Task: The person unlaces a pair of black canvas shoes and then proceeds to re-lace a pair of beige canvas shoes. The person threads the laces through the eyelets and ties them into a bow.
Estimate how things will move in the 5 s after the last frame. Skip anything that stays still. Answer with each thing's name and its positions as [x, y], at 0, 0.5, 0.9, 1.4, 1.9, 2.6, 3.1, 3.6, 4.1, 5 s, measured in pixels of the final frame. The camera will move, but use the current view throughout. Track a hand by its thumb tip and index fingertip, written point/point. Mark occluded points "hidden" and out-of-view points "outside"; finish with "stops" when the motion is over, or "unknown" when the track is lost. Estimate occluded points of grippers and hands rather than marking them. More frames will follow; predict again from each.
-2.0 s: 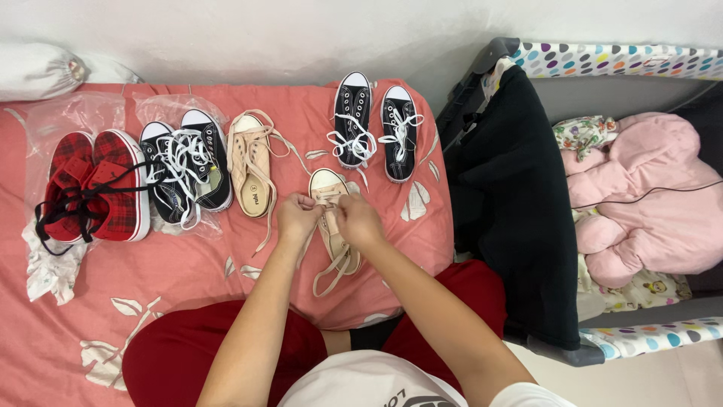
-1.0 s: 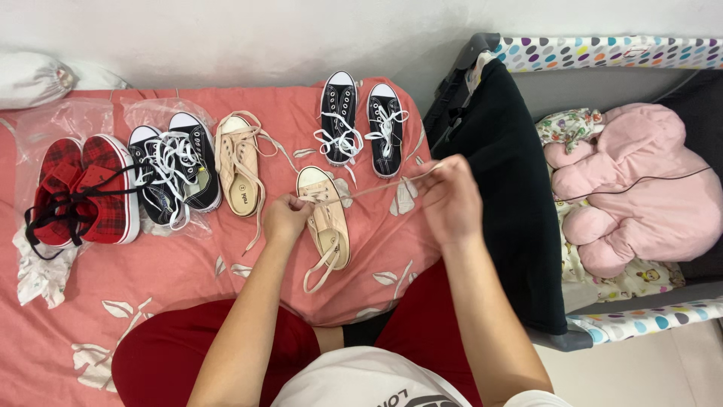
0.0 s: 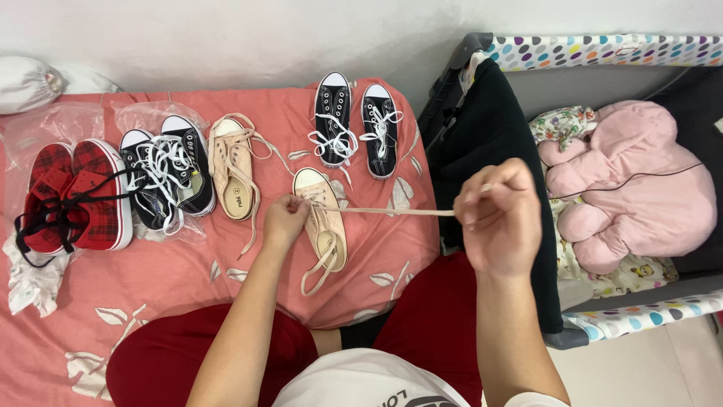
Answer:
beige canvas shoe: [320, 219] [319, 223] [305, 213] [302, 212] [301, 213] [301, 211] [292, 210] [295, 209] [298, 212] [304, 211]
beige shoelace: [356, 210] [352, 215] [342, 208] [336, 205] [335, 208] [305, 213] [315, 203] [343, 192] [343, 183] [307, 210]
left hand: [307, 203]/[303, 205] [318, 220]/[310, 224] [299, 214]/[293, 213] [290, 213]/[284, 208] [298, 225]/[299, 218] [306, 234]/[303, 218] [310, 232]/[294, 204] [308, 219]/[298, 204] [293, 214]/[292, 208] [307, 210]/[302, 209]
right hand: [500, 189]/[496, 194] [419, 191]/[427, 198] [416, 179]/[428, 192] [417, 184]/[432, 189] [430, 220]/[432, 220] [305, 203]/[315, 204] [350, 204]/[354, 211] [429, 180]/[431, 189] [432, 158]/[424, 159] [319, 211]/[325, 202]

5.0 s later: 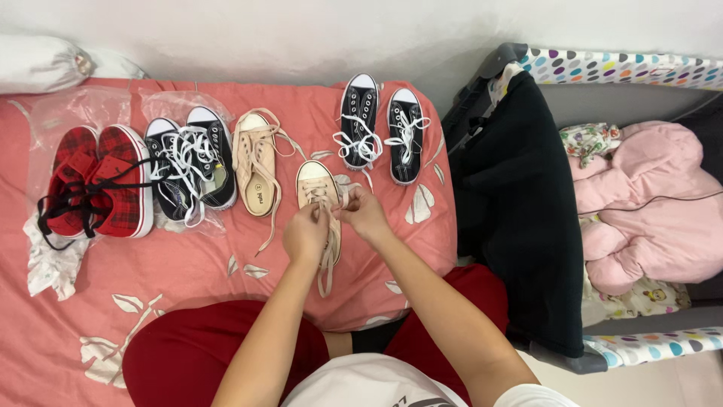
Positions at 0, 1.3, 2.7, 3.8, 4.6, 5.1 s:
beige shoelace: [324, 211] [321, 215] [295, 214] [321, 221] stops
left hand: [324, 211]/[318, 210] [319, 216]/[322, 210] [216, 245]/[218, 241] [320, 224]/[309, 213] [318, 220]/[314, 214] [315, 236]/[314, 219]
right hand: [336, 213]/[342, 204] [326, 205]/[331, 198] [328, 204]/[329, 200] [322, 207]/[326, 205] [327, 220]/[335, 200] [325, 221]/[334, 201]

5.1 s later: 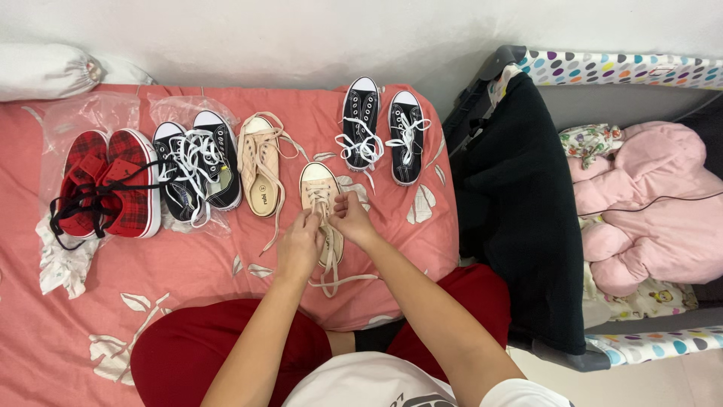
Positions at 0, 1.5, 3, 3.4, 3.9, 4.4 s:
beige canvas shoe: [322, 214] [322, 213] [335, 216] stops
beige shoelace: [327, 223] [326, 212] [331, 205] [322, 200] [293, 208] [290, 218]
left hand: [318, 232]/[317, 216] [347, 247]/[345, 245] [310, 196]/[314, 189] [292, 191]/[300, 179] [287, 198]/[294, 188] [272, 204]/[277, 191]
right hand: [329, 218]/[338, 200] [326, 220]/[334, 205] [346, 214]/[351, 206] [342, 218]/[335, 207] [293, 242]/[290, 228] [303, 235]/[305, 226]

